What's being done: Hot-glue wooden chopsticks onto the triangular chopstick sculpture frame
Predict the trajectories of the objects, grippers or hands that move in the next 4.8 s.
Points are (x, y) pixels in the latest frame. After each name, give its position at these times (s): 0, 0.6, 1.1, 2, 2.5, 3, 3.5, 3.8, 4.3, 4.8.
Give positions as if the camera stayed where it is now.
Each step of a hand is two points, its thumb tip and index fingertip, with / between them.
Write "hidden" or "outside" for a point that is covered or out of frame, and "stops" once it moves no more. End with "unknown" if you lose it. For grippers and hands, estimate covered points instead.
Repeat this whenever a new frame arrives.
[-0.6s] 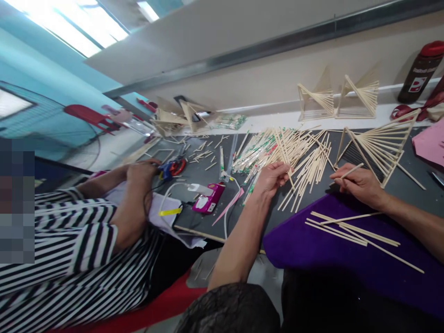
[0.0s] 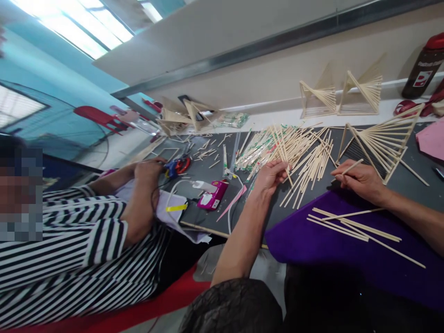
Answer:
small bunch of wooden chopsticks: (348, 169) (348, 150) (331, 153) (329, 155) (330, 154) (332, 158) (331, 155) (334, 149) (336, 147) (332, 152)
single wooden chopstick: (282, 157) (328, 164) (288, 142) (296, 154) (299, 152) (301, 154) (307, 163) (320, 165) (297, 155) (286, 167)
left hand: (291, 163)/(288, 167) (328, 183)/(324, 184) (303, 167)/(301, 167) (307, 170)/(304, 171) (308, 172)/(306, 173) (306, 172)/(303, 172) (313, 176)/(312, 175) (323, 181)/(320, 181) (304, 169)/(304, 168) (296, 170)/(296, 167)
right hand: (338, 176)/(331, 178) (336, 162)/(334, 168) (328, 165)/(333, 173) (326, 163)/(332, 171) (327, 163)/(333, 172) (325, 167)/(331, 173) (321, 165)/(329, 173) (324, 161)/(330, 171) (330, 159)/(336, 166) (328, 163)/(336, 171)

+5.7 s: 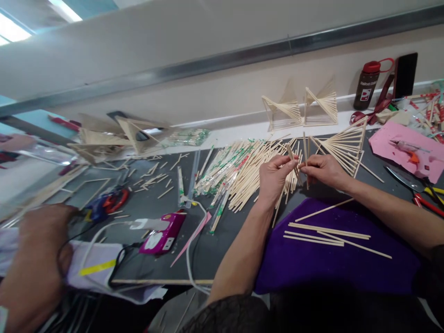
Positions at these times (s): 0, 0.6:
left hand: (298, 162)/(297, 159) (300, 167)/(301, 167)

